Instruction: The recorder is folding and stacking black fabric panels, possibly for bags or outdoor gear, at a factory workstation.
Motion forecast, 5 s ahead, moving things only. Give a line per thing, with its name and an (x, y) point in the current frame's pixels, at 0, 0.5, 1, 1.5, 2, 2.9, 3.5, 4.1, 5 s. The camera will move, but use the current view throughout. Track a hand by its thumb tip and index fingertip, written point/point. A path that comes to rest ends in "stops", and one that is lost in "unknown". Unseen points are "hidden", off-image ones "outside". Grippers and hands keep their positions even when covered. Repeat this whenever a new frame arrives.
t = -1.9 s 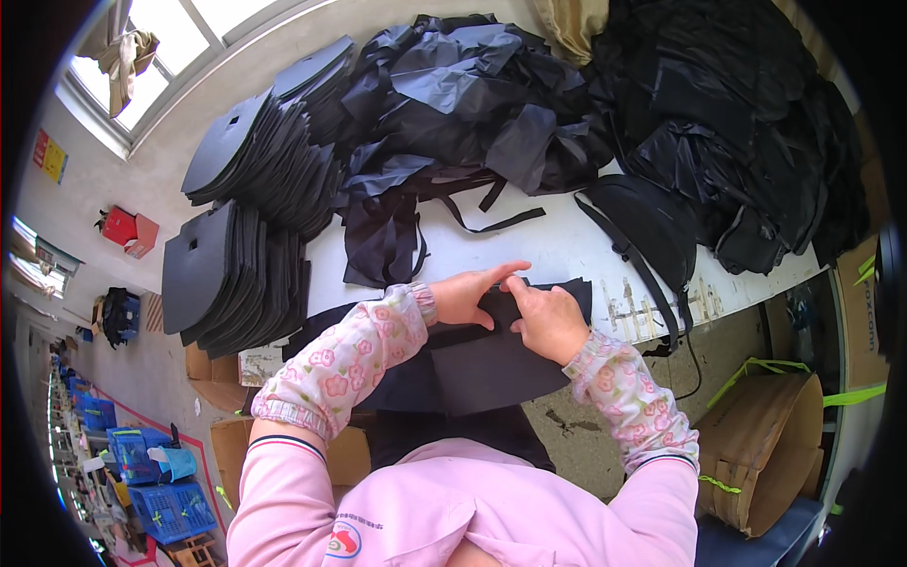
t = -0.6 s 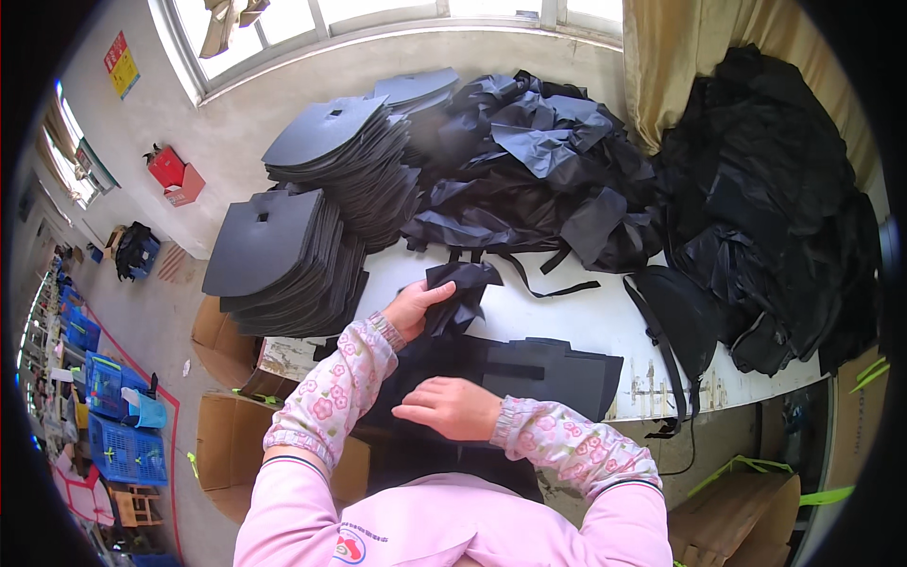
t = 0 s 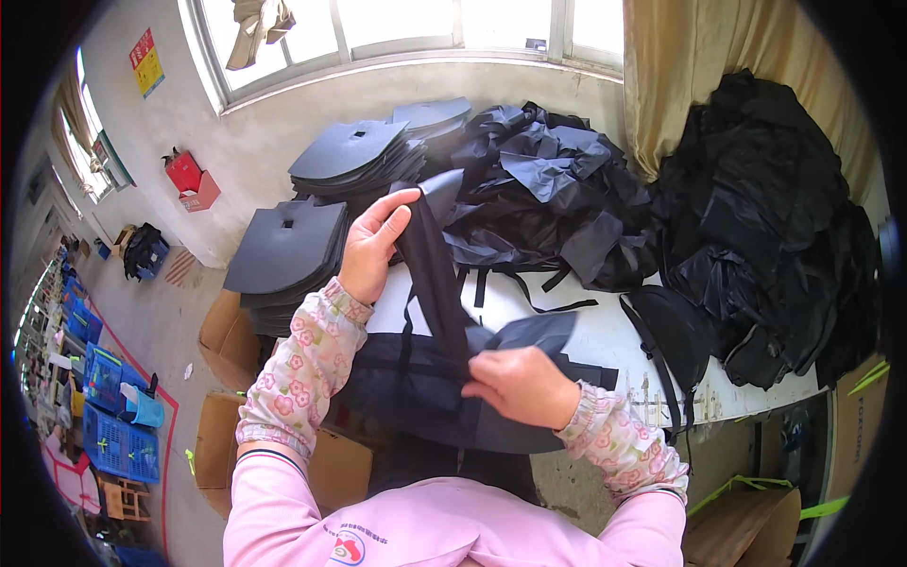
black fabric panel with strap: (442, 291) (432, 291) (459, 280) (489, 280) (579, 298) (478, 397) (461, 391) stops
gray foam panel with square hole: (286, 247) (286, 247) (286, 247) (286, 247) (286, 247) (286, 247) (286, 247) (284, 243) (444, 345)
left hand: (407, 211)/(418, 195) (417, 239)/(410, 231) (363, 173)/(362, 163) (474, 320)/(465, 268) (380, 372)/(392, 358) (364, 363)/(356, 352) (332, 355)/(332, 345) (305, 291)/(291, 247) (391, 401)/(411, 367)
right hand: (471, 394)/(490, 383) (539, 243)/(511, 139) (556, 77)/(550, 68) (509, 84)/(528, 77) (726, 167)/(709, 170) (606, 380)/(611, 371) (520, 444)/(516, 392) (445, 357)/(437, 350) (463, 332)/(461, 327)

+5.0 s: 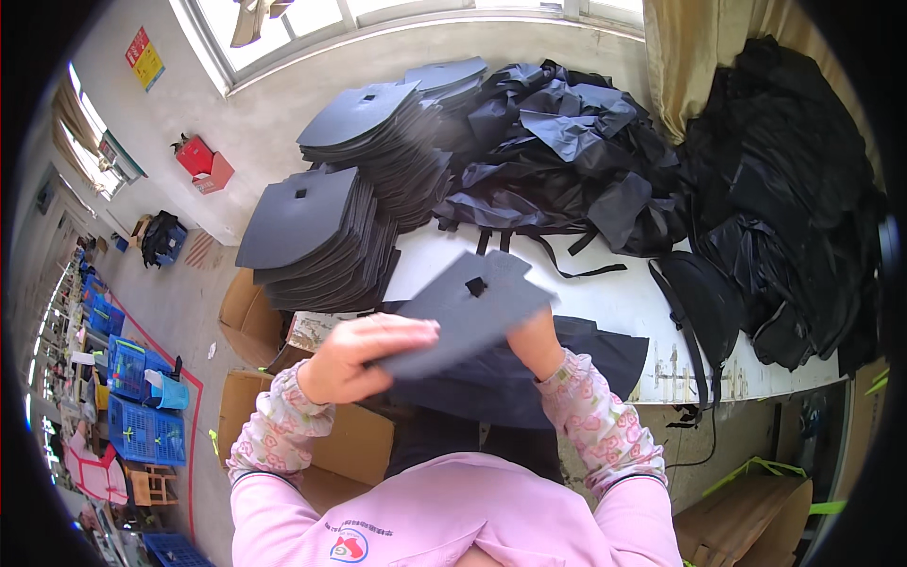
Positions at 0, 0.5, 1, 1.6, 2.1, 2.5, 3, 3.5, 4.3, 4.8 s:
black fabric panel with strap: hidden hidden hidden hidden hidden (639, 205) (639, 205) (618, 207) (510, 241) (533, 211)
gray foam panel with square hole: (465, 315) (461, 356) (553, 377) (555, 378) (560, 379) stops
left hand: (409, 376)/(429, 339) (466, 327)/(467, 314) (282, 281)/(278, 287) (541, 360)/(560, 338) (542, 358)/(560, 337) (553, 383)/(583, 345) (493, 269)/(492, 253) (528, 247)/(528, 247) (424, 203)/(412, 183) (507, 226)/(494, 188)
right hand: (487, 299)/(484, 294) (497, 325)/(476, 331) (577, 338)/(557, 318) (571, 361)/(564, 315) (579, 357)/(573, 315) (586, 318)/(599, 285) (516, 267)/(514, 263) (597, 215)/(601, 216) (532, 289)/(539, 274) (550, 161)/(571, 117)

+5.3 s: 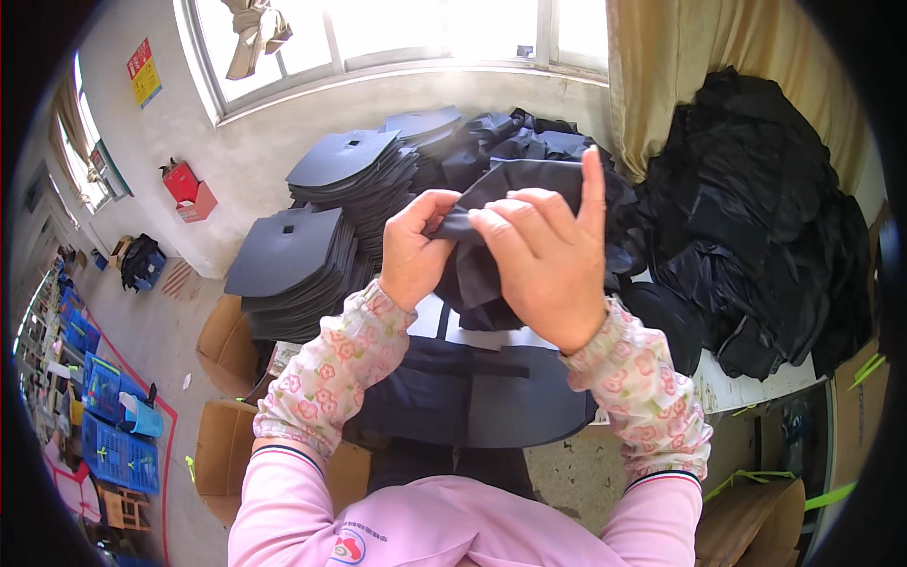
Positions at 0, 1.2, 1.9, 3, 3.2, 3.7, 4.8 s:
black fabric panel with strap: (485, 234) (471, 390) (428, 382) (405, 398) stops
gray foam panel with square hole: (286, 251) (286, 251) (286, 251) (361, 259) (438, 334) (448, 361) (525, 396)
left hand: (459, 228)/(463, 204) (372, 376)/(368, 370) (320, 366)/(328, 349) (304, 304)/(308, 283) (368, 377)/(399, 350) (379, 425)/(409, 386) (319, 329)/(309, 306)
right hand: (499, 235)/(487, 220) (603, 362)/(589, 358) (518, 418)/(506, 366) (436, 332)/(439, 330) (448, 324)/(452, 321) (462, 343)/(462, 333) (537, 375)/(536, 349)

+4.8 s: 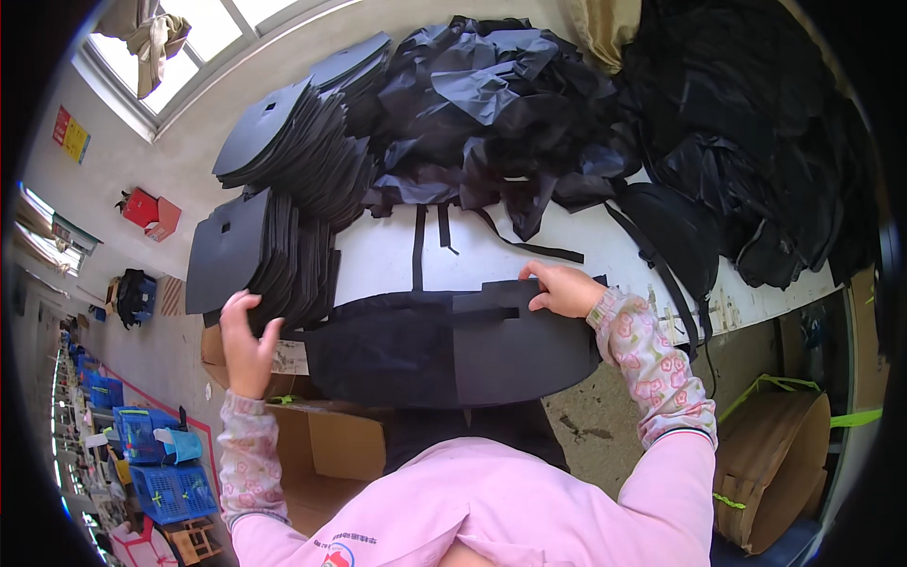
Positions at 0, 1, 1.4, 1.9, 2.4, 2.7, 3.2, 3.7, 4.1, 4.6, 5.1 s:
black fabric panel with strap: hidden hidden (520, 200) (455, 260) (373, 272) (410, 292) (457, 311) (467, 323) (518, 390) (441, 400) (447, 349)
left hand: (279, 322)/(260, 302) (500, 321)/(522, 291) (498, 401)/(524, 360) (431, 226)/(454, 248) (299, 192)/(337, 179) (350, 314)/(343, 314) (479, 298)/(493, 271) (480, 289)/(483, 264) (363, 341)/(347, 317) (310, 391)/(293, 369) (365, 329)/(358, 311)
right hand: (532, 310)/(526, 280) (527, 319)/(519, 285) (537, 220)/(557, 198) (424, 375)/(430, 365) (432, 402)/(446, 386) (496, 295)/(516, 294) (506, 373)/(514, 289) (563, 375)/(497, 366) (700, 538)/(742, 505) (602, 325)/(603, 319) (538, 339)/(530, 301)

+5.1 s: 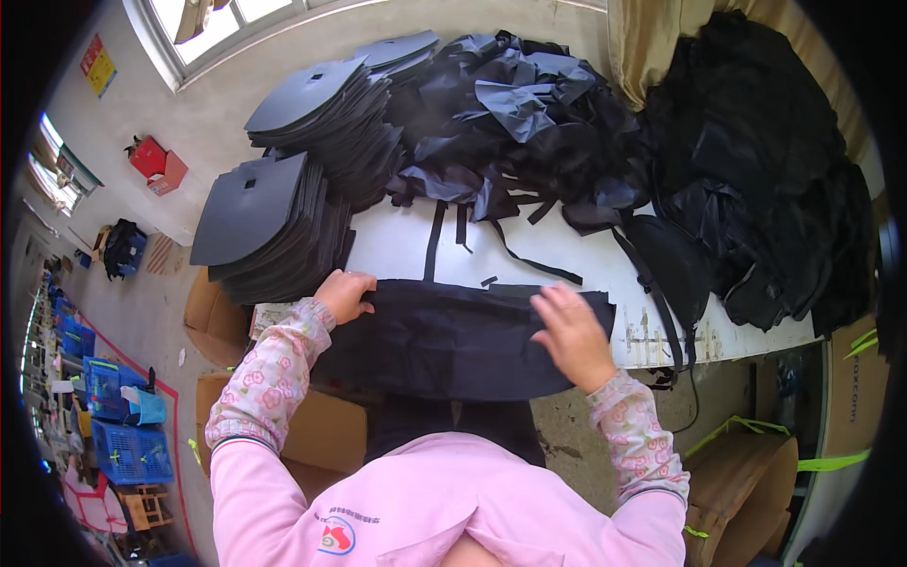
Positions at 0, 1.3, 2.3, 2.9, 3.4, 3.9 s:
black fabric panel with strap: (453, 340) (397, 334) stops
gray foam panel with square hole: (248, 208) (248, 199) (417, 332) (447, 341) (502, 339) (518, 346)
left hand: (372, 310)/(369, 292) (250, 240)/(245, 208) (412, 318)/(410, 278) (428, 324)/(432, 306) (252, 270)/(245, 283) (481, 310)/(491, 274)
right hand: (542, 342)/(542, 305) (423, 285)/(420, 284) (430, 294)/(423, 283) (456, 310)/(426, 302) (526, 302)/(517, 274) (540, 328)/(530, 285)

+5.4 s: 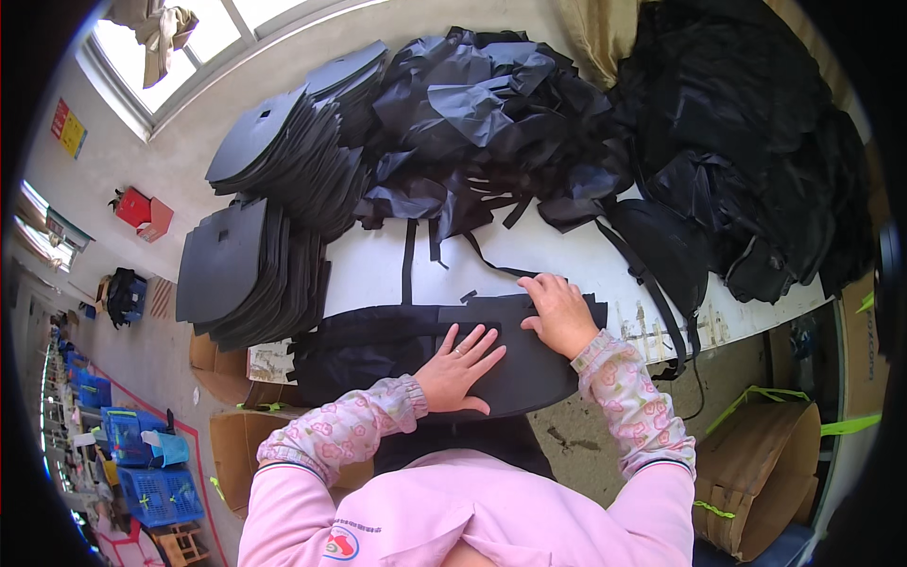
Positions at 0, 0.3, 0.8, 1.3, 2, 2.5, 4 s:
black fabric panel with strap: hidden (457, 208) (377, 221) (410, 178) (401, 327) (406, 297) (388, 259)
left hand: (491, 406)/(506, 347) (495, 410)/(505, 350) (409, 279)/(366, 234) (374, 218)/(365, 196) (348, 221)/(370, 208) (307, 191)/(303, 178) (312, 250)/(310, 230)
right hand: (529, 326)/(527, 286) (519, 299)/(510, 257) (401, 214)/(390, 206) (398, 84)/(406, 76) (452, 237)/(410, 165) (442, 98)/(420, 81) (521, 334)/(528, 312)

